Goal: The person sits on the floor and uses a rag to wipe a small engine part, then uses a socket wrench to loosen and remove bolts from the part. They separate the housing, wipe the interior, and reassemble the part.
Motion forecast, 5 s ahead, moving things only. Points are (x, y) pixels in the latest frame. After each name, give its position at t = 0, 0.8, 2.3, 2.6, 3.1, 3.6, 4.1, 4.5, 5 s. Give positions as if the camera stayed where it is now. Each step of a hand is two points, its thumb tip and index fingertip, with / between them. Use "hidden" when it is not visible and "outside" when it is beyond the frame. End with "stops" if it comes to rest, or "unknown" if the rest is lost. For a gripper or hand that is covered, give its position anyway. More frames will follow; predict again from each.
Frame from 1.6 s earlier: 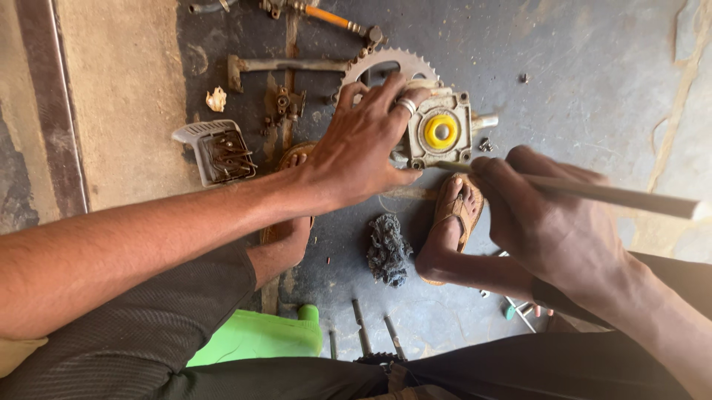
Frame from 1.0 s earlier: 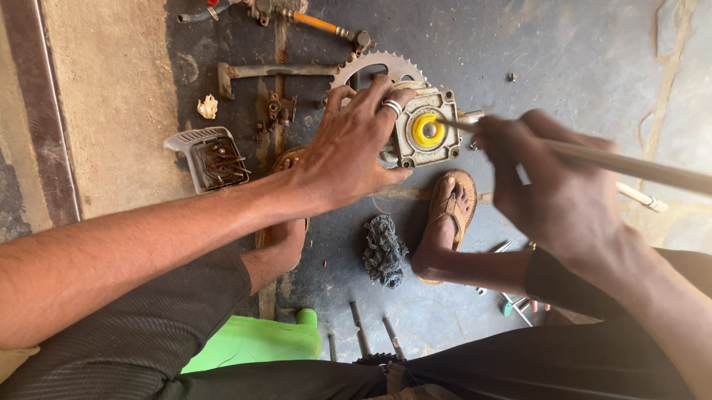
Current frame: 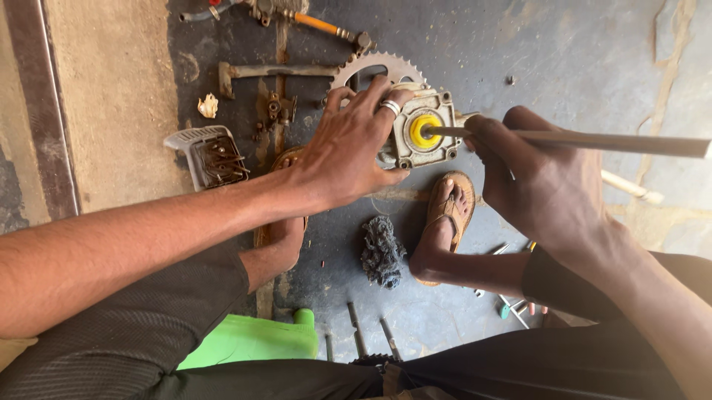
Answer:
T-handle socket wrench: (540, 137) (585, 197) (478, 210) stops
dark gray rag: (380, 251) (380, 251) (380, 251) (380, 251) (380, 251) (371, 247) (396, 257) (405, 138) (409, 148)
bunch of small bolts: (475, 145) (475, 145) (484, 149) (496, 80) hidden hidden hidden hidden hidden
left hand: (406, 177)/(404, 91) (392, 177)/(396, 90) (428, 183)/(413, 89) (462, 107)/(443, 108) (430, 104)/(409, 146) (398, 129)/(388, 99) (421, 179)/(417, 74) (425, 180)/(414, 100) (418, 174)/(416, 86)
right hand: (482, 144)/(467, 125) (530, 158)/(532, 152) (480, 152)/(479, 147) (517, 71)/(526, 61) (515, 113)/(522, 111) (375, 270)/(366, 245) (410, 267)/(384, 222) (432, 152)/(417, 97) (440, 213)/(418, 156)

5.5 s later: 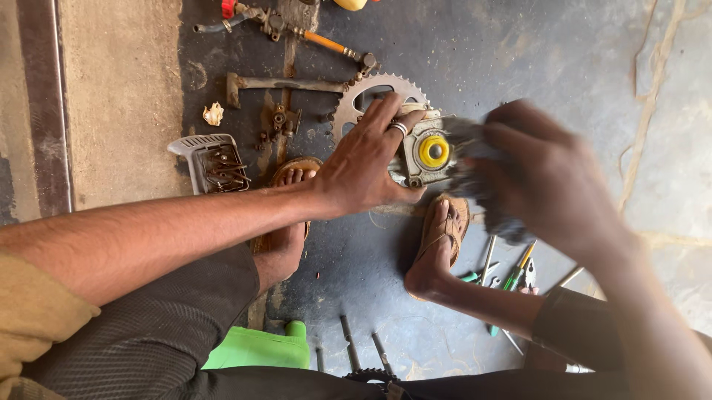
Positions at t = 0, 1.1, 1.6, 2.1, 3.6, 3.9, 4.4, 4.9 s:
metal gearbox with yellow seal and sprocket: (432, 150) (438, 137) (439, 150) (434, 160) (436, 154) (437, 156) (439, 155) (432, 157)
dark gray rag: (484, 178) (423, 155) (496, 173) (447, 147) (464, 166) (472, 182) (455, 181) (494, 135)
left hand: (425, 195)/(416, 106) (417, 187)/(421, 112) (428, 195)/(420, 115) (430, 208)/(410, 132) (430, 206)/(413, 120) stops
right hand: (471, 162)/(472, 134) (422, 185)/(421, 159) (504, 157)/(494, 130) (460, 166)/(427, 153) (466, 183)/(450, 172) (469, 188)/(464, 152) (473, 211)/(448, 189) (487, 143)/(493, 108)

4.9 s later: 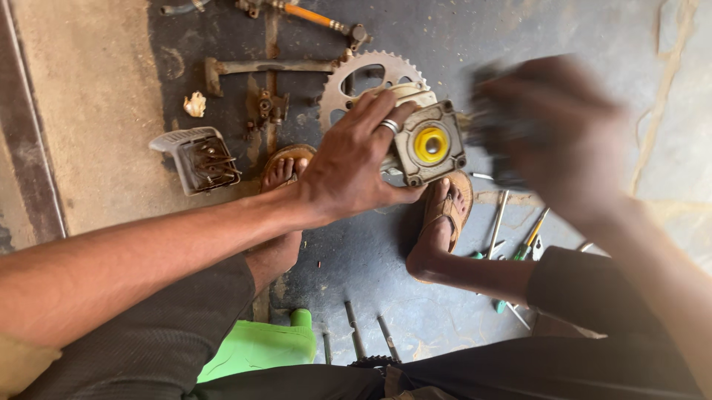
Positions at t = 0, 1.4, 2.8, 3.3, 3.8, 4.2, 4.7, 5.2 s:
metal gearbox with yellow seal and sprocket: (429, 143) (427, 141) (426, 141) (428, 142) (430, 144) (432, 141) (431, 141) (405, 102)
dark gray rag: (495, 124) (470, 146) (479, 133) (455, 102) (450, 95) (514, 90) (545, 58) (371, 256)
left hand: (425, 193)/(408, 105) (416, 196)/(410, 96) (414, 193)/(405, 102) (421, 191)/(405, 103) (422, 194)/(406, 103) (413, 200)/(402, 89) (408, 198)/(398, 98) (399, 91)/(430, 138)
right hand: (489, 127)/(495, 88) (457, 109)/(464, 104) (478, 113)/(465, 115) (455, 140)/(441, 117) (461, 143)/(453, 92) (514, 89)/(510, 73) (550, 77)/(569, 22) (447, 217)/(484, 141)

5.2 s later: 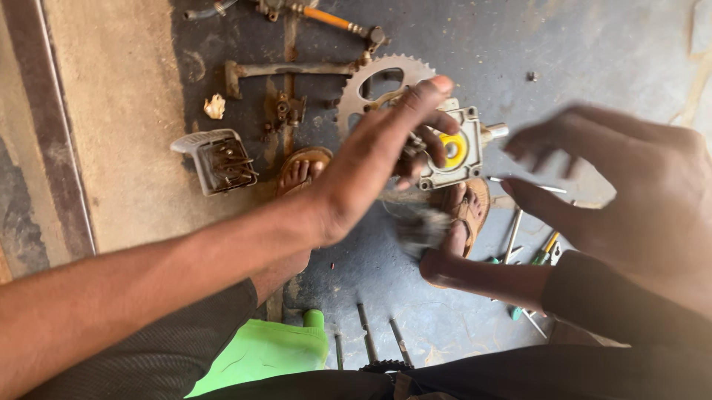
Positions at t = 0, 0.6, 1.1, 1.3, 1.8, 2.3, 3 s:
bunch of small bolts: (414, 147) (453, 169) (467, 163) (460, 152) (452, 155) (448, 153) (429, 128)
small metal bolt: hidden hidden hidden hidden (469, 148) (475, 169) (487, 108)
left hand: (421, 98)/(449, 143) (486, 107)/(525, 135) (501, 103)/(497, 169) (495, 79)/(506, 141) (484, 57)/(506, 111) (498, 58)/(506, 127) (429, 140)/(456, 122)
right hand: (466, 225)/(506, 149) (468, 178)/(469, 144) (471, 162)/(475, 117) (477, 160)/(484, 107) (476, 170)/(470, 130) (488, 180)/(477, 148) (498, 122)/(487, 100)

